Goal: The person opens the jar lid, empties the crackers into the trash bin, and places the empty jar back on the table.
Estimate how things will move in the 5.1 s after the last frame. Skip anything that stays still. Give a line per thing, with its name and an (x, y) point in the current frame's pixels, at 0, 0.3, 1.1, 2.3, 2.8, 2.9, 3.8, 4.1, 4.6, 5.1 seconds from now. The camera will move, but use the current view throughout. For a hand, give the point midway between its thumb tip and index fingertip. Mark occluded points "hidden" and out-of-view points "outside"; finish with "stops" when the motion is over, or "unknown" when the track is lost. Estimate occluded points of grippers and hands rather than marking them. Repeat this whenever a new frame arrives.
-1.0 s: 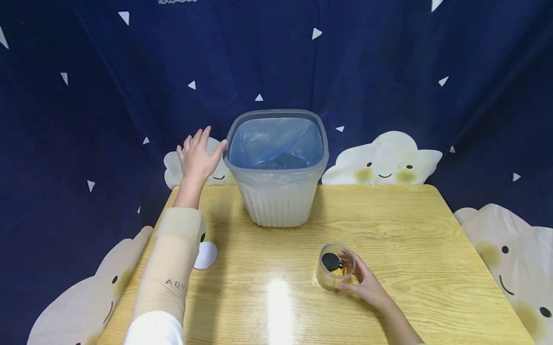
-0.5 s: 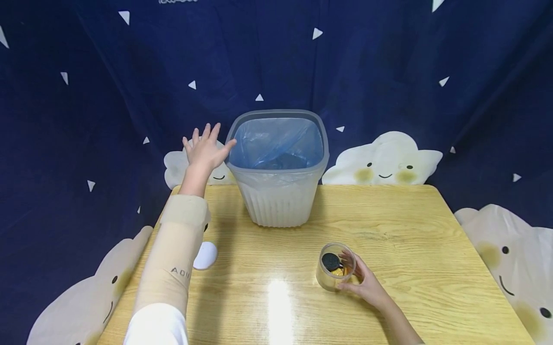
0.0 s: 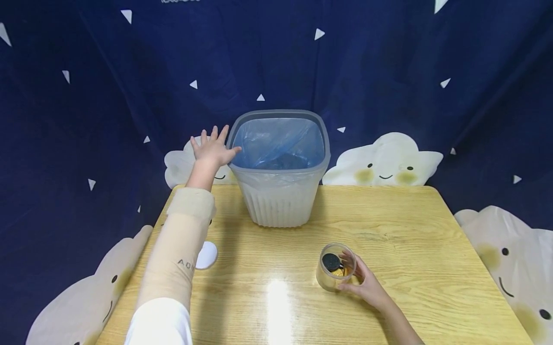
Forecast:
clear plastic jar: (335, 267) (335, 267) (335, 267) (335, 267) (336, 265) (338, 263) (349, 245) (353, 229) (358, 203) (361, 185)
right hand: (343, 267) (344, 267) (343, 267) (340, 267) (342, 265) (343, 263) (353, 246) (357, 231) (362, 207) (366, 188)

